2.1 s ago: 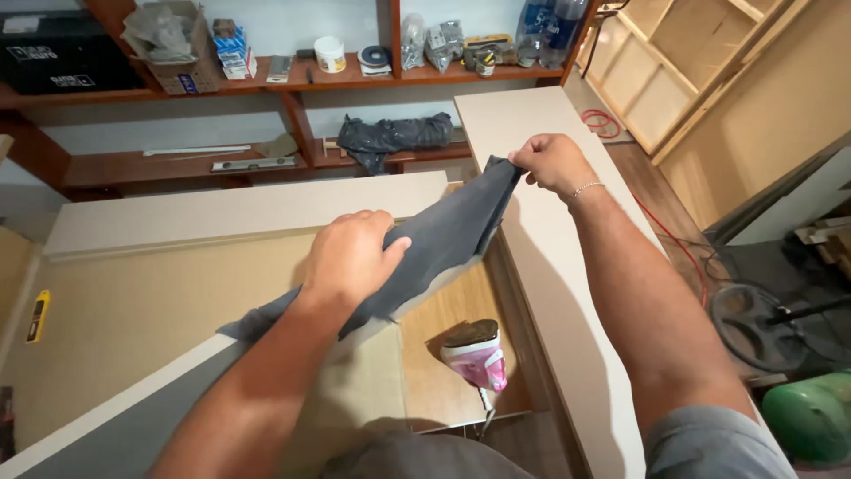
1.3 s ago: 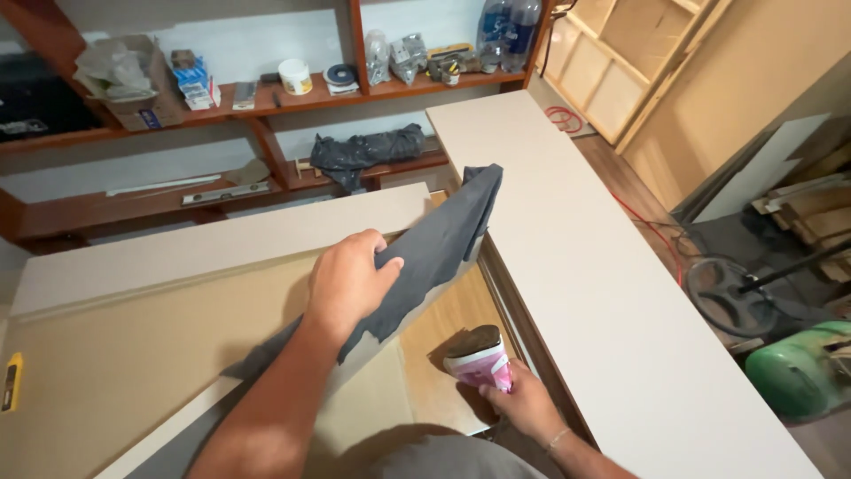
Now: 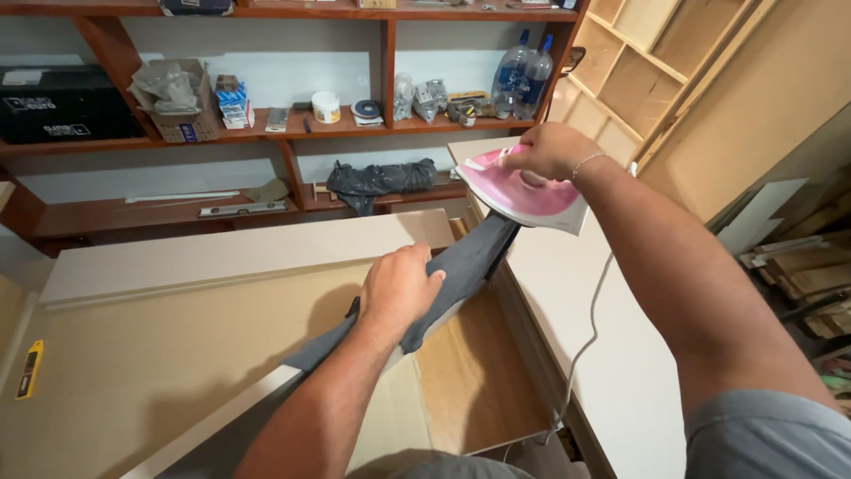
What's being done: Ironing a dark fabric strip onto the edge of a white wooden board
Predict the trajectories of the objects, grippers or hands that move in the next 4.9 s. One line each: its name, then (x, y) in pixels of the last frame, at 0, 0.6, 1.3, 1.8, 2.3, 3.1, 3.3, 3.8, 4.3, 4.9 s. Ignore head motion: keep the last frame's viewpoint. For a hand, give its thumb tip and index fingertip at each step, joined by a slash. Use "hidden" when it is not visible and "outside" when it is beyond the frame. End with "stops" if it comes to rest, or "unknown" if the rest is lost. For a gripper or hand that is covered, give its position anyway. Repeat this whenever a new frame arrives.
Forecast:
pink and white clothes iron: (527, 189) (518, 197) (531, 201) (544, 193) (528, 204) (506, 220) (532, 198) (516, 205) (500, 221) (471, 250)
dark grey fabric strip: (449, 277) (456, 276) (463, 278) (469, 271) (461, 279) (453, 285) (457, 277) (458, 284) (454, 299) (441, 310)
left hand: (438, 277)/(424, 269) (444, 279)/(429, 269) (446, 276)/(432, 267) (449, 275)/(433, 268) (448, 276)/(433, 269) (445, 278)/(427, 272) (446, 278)/(428, 273) (450, 274)/(429, 265) (469, 252)/(423, 215) (416, 219)/(404, 200)
right hand: (505, 164)/(528, 165) (499, 162)/(531, 161) (512, 167)/(532, 166) (527, 156)/(544, 158) (503, 173)/(528, 166) (485, 185)/(509, 182) (507, 166)/(529, 164) (486, 173)/(511, 171) (464, 189)/(490, 187) (431, 215)/(459, 208)

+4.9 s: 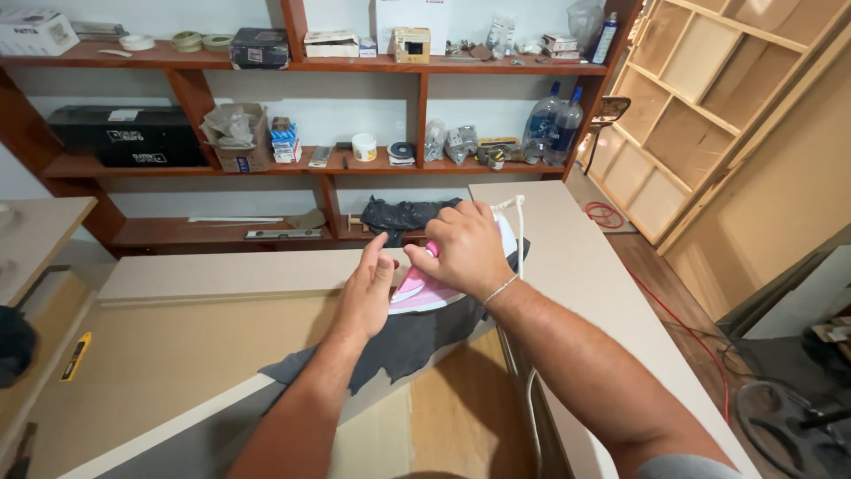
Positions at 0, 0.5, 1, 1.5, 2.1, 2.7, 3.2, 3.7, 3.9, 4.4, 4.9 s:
pink and white clothes iron: (433, 283) (509, 237) (511, 237) (509, 237) (510, 238) (504, 239) (474, 254) (428, 275) (416, 278) (376, 298) (355, 319)
dark grey fabric strip: (406, 341) (430, 321) (432, 317) (429, 317) (405, 333) (395, 334) (387, 337) (375, 343) (368, 343) (361, 350) (369, 355)
left hand: (384, 250)/(386, 233) (429, 301)/(421, 281) (422, 310)/(416, 296) (415, 313)/(406, 303) (343, 352)/(328, 348) (318, 361)/(303, 357) (316, 359)/(290, 365) (316, 357)/(291, 361) (315, 357)/(289, 359) (314, 355)/(298, 353) (318, 368)/(306, 317)
right hand: (407, 249)/(436, 244) (488, 205)/(513, 203) (491, 203)/(516, 205) (490, 206)/(516, 204) (493, 206)/(516, 206) (490, 205)/(513, 207) (456, 219)/(483, 224) (405, 235)/(437, 242) (393, 236)/(424, 244) (350, 252)/(382, 258) (327, 275)/(362, 275)

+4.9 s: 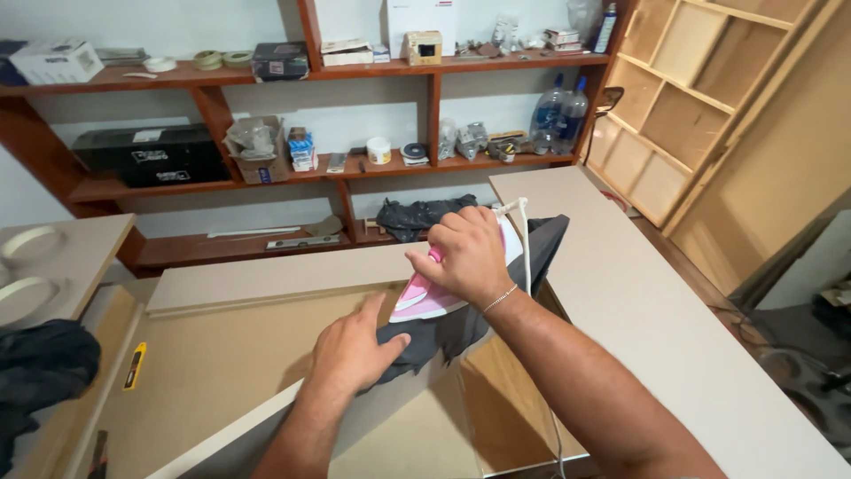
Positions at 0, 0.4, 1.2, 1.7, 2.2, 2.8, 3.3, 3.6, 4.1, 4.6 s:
pink and white clothes iron: (436, 291) (485, 256) (540, 214) (538, 219) (489, 251) (444, 283) (532, 221) (543, 210) (495, 241) (437, 282)
dark grey fabric strip: (447, 327) (452, 317) (465, 301) (457, 308) (449, 315) (454, 322) (456, 306) (457, 301) (449, 307) (453, 320)
left hand: (404, 341)/(381, 298) (399, 335)/(386, 346) (396, 330)/(385, 345) (394, 333)/(385, 344) (394, 333)/(380, 332) (396, 335)/(382, 311) (394, 329)/(384, 337) (396, 328)/(385, 331) (394, 329)/(376, 337) (401, 334)/(374, 284)
right hand: (407, 253)/(438, 251) (462, 218)/(487, 222) (526, 181)/(547, 184) (524, 186)/(543, 190) (471, 211)/(492, 217) (416, 247)/(445, 242) (513, 188)/(536, 194) (527, 179)/(548, 182) (474, 202)/(496, 210) (410, 246)/(438, 242)

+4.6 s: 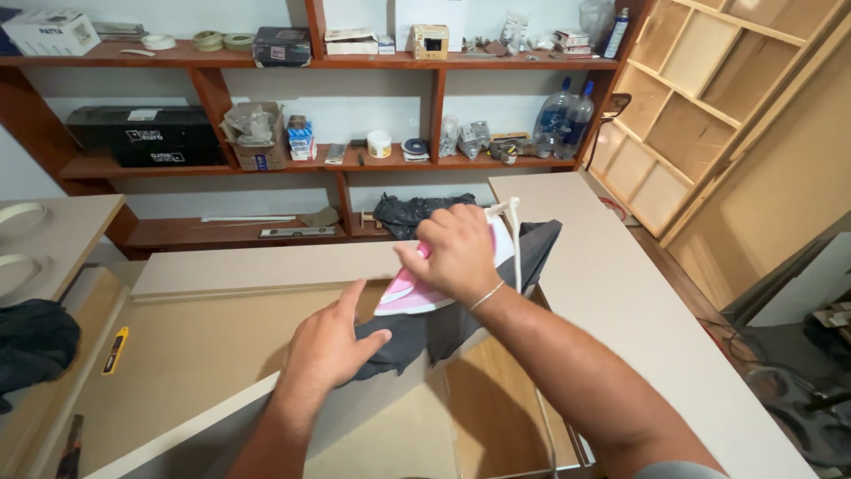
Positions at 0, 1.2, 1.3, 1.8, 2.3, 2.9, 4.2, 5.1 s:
pink and white clothes iron: (424, 286) (542, 220) (543, 217) (543, 221) stops
dark grey fabric strip: (439, 326) (451, 311) stops
left hand: (384, 337)/(360, 284) (383, 334)/(369, 351) stops
right hand: (398, 248)/(428, 245) (525, 188)/(547, 190) (528, 186)/(550, 189) (529, 189)/(551, 193) stops

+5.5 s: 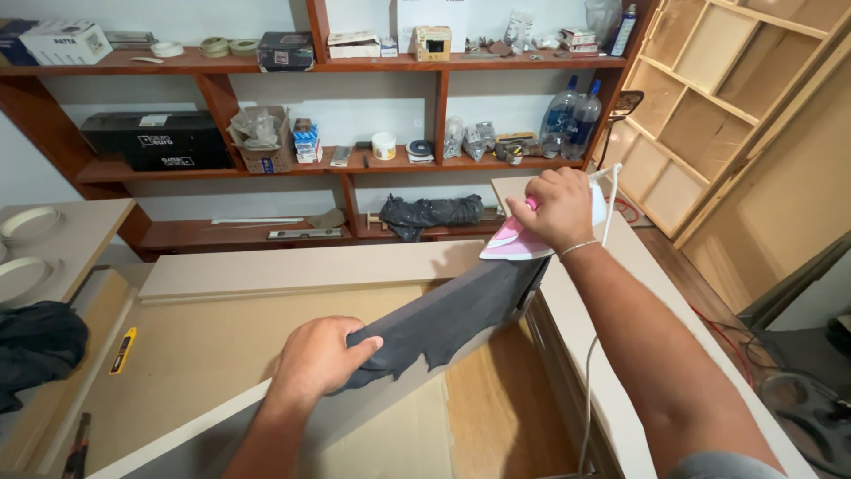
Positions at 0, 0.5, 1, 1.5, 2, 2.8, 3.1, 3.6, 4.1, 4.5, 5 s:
pink and white clothes iron: (524, 236) (505, 245) (505, 247) (504, 246) (505, 247) (429, 282) (409, 294) (453, 272) (454, 271) (458, 267) (442, 282)
dark grey fabric strip: (440, 319) (438, 320) (439, 320) (437, 320) (438, 320) (436, 327) (431, 333) stops
left hand: (374, 338)/(364, 354) (375, 338)/(362, 352) (375, 339)/(363, 354) (376, 338)/(365, 352) (379, 337)/(364, 349) (374, 336)/(359, 325) (373, 337)/(354, 327) (375, 339)/(357, 335) (375, 336)/(352, 349) (377, 335)/(360, 343) (377, 331)/(354, 350)
right hand: (509, 200)/(533, 205) (486, 207)/(512, 213) (489, 207)/(514, 213) (489, 207)/(513, 212) (488, 208)/(513, 213) (408, 240)/(436, 245) (386, 254)/(418, 257) (433, 236)/(461, 238) (438, 233)/(463, 236) (439, 227)/(465, 233) (425, 246)/(456, 248)

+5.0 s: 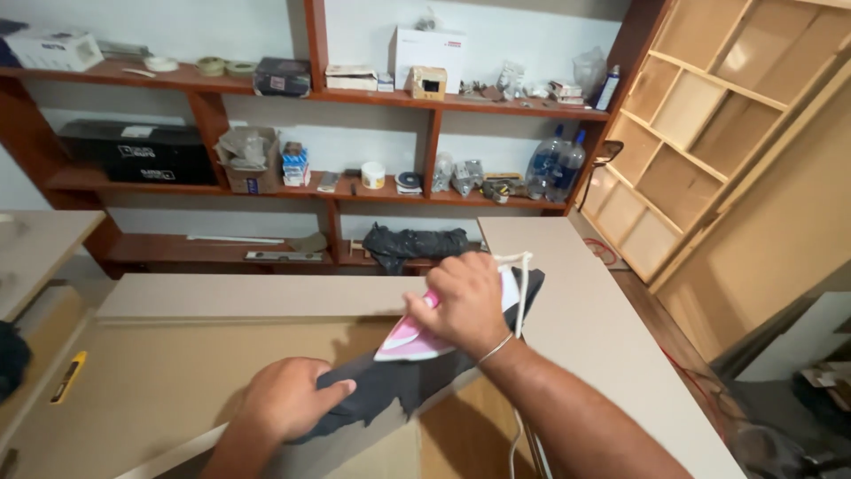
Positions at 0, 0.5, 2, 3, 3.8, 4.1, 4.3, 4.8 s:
pink and white clothes iron: (424, 334) (507, 281) (409, 329) (514, 269) (500, 284) (488, 293) (470, 302) (418, 326)
dark grey fabric strip: (406, 382) (417, 357) (401, 379) (423, 344) (418, 356) (414, 363) (406, 368) (401, 377)
left hand: (351, 382)/(326, 401) (348, 380)/(320, 396) (349, 384)/(332, 382) (346, 376)/(336, 361) (350, 384)/(324, 397) (350, 383)/(326, 399) (348, 386)/(324, 398) (350, 390)/(327, 383)
right hand: (409, 295)/(441, 298) (490, 245)/(514, 254) (397, 286)/(425, 291) (503, 236)/(522, 239) (490, 250)/(508, 253) (476, 255)/(498, 262) (458, 264)/(482, 270) (397, 282)/(423, 281)

